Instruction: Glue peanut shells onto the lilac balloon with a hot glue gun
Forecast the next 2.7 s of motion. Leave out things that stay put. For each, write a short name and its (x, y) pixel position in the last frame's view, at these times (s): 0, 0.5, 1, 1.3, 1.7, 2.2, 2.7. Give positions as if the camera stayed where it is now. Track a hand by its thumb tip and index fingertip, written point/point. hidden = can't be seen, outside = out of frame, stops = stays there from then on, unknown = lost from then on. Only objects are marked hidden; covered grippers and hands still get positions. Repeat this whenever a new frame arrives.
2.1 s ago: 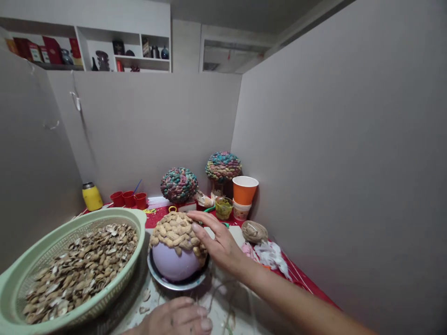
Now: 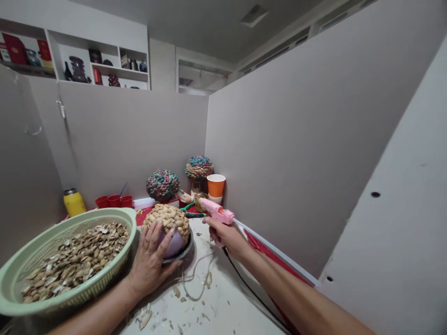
lilac balloon partly covered in peanut shells: (168, 231) (167, 228) (170, 217) (173, 211) (175, 224) (179, 221) (181, 230)
pink hot glue gun: hidden hidden (216, 203) (231, 197) (226, 198) (235, 195) (222, 196)
left hand: (173, 255)/(173, 231) (165, 235)/(143, 213) unknown

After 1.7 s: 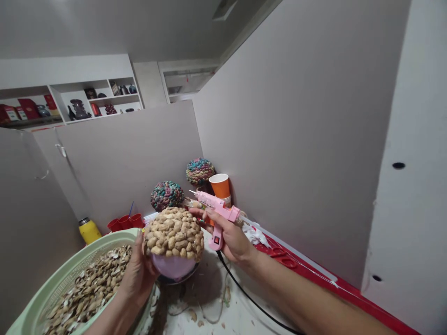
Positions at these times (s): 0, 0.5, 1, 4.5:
pink hot glue gun: (217, 207) (227, 201) (219, 203) (214, 210)
left hand: (146, 230)/(157, 224) (144, 243)/(143, 225) (165, 283)/(143, 235) (152, 239)/(151, 229)
right hand: (208, 210)/(205, 220) (215, 203)/(213, 212) (207, 206)/(205, 211) (204, 213)/(201, 218)

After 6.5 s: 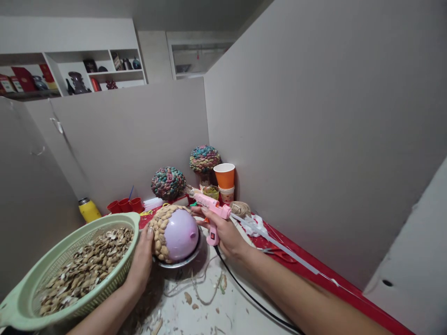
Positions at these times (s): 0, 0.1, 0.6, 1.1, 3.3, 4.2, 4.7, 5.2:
left hand: (150, 230)/(152, 220) (151, 230)/(151, 221) (148, 232)/(150, 218) (151, 230)/(149, 219) (109, 250)/(107, 252) (120, 244)/(123, 242) (121, 248)/(125, 244) (121, 228)/(122, 226)

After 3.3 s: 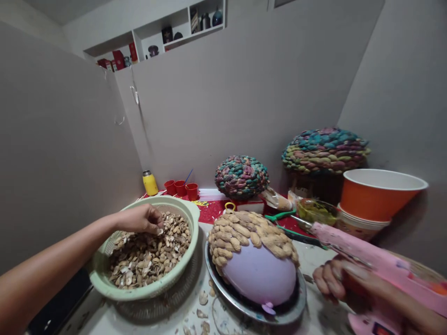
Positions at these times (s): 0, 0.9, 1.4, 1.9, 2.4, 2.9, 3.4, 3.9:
pink hot glue gun: hidden hidden hidden hidden (378, 263) (391, 296) outside outside
peanut shell: hidden hidden hidden (177, 217) (233, 265) (294, 332) (282, 315) (288, 326)
left hand: (162, 234)/(159, 234) (173, 230)/(175, 228) (174, 237)/(177, 232) (178, 220)/(178, 215) (239, 269)/(232, 257) outside/(292, 320) (289, 323)/(284, 305) (291, 329)/(283, 309)

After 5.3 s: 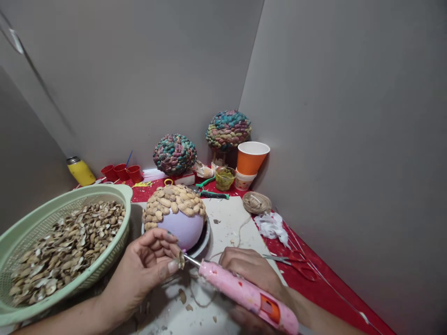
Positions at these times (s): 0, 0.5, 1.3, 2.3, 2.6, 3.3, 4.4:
left hand: (179, 263)/(173, 244) (181, 262)/(171, 243) (182, 261)/(171, 243) (180, 262)/(171, 241) (177, 261)/(169, 240) (176, 259)/(168, 239) (173, 255)/(164, 236)
right hand: (232, 319)/(230, 297) (227, 323)/(232, 301) (223, 311)/(237, 305) (221, 306)/(236, 302) (223, 307)/(239, 304) (221, 305)/(234, 302) (221, 303)/(237, 302)

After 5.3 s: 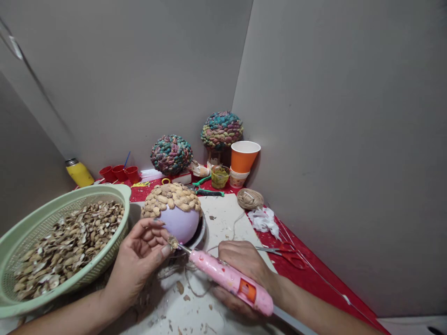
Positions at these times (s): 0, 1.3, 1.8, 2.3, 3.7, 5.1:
pink hot glue gun: (230, 280) (230, 284) (229, 284) (228, 284) (238, 213) (226, 209)
peanut shell: (173, 244) (176, 249) (175, 247) (173, 244) (162, 237) (164, 223)
left hand: (169, 245)/(160, 228) (176, 250)/(167, 234) (175, 248)/(165, 233) (171, 247)/(161, 232) (156, 240)/(144, 225) (156, 239)/(165, 233)
right hand: (212, 287)/(228, 285) (209, 292)/(231, 291) (210, 291)/(228, 288) (210, 290)/(229, 287) (229, 217)/(243, 223) (176, 193)/(168, 184)

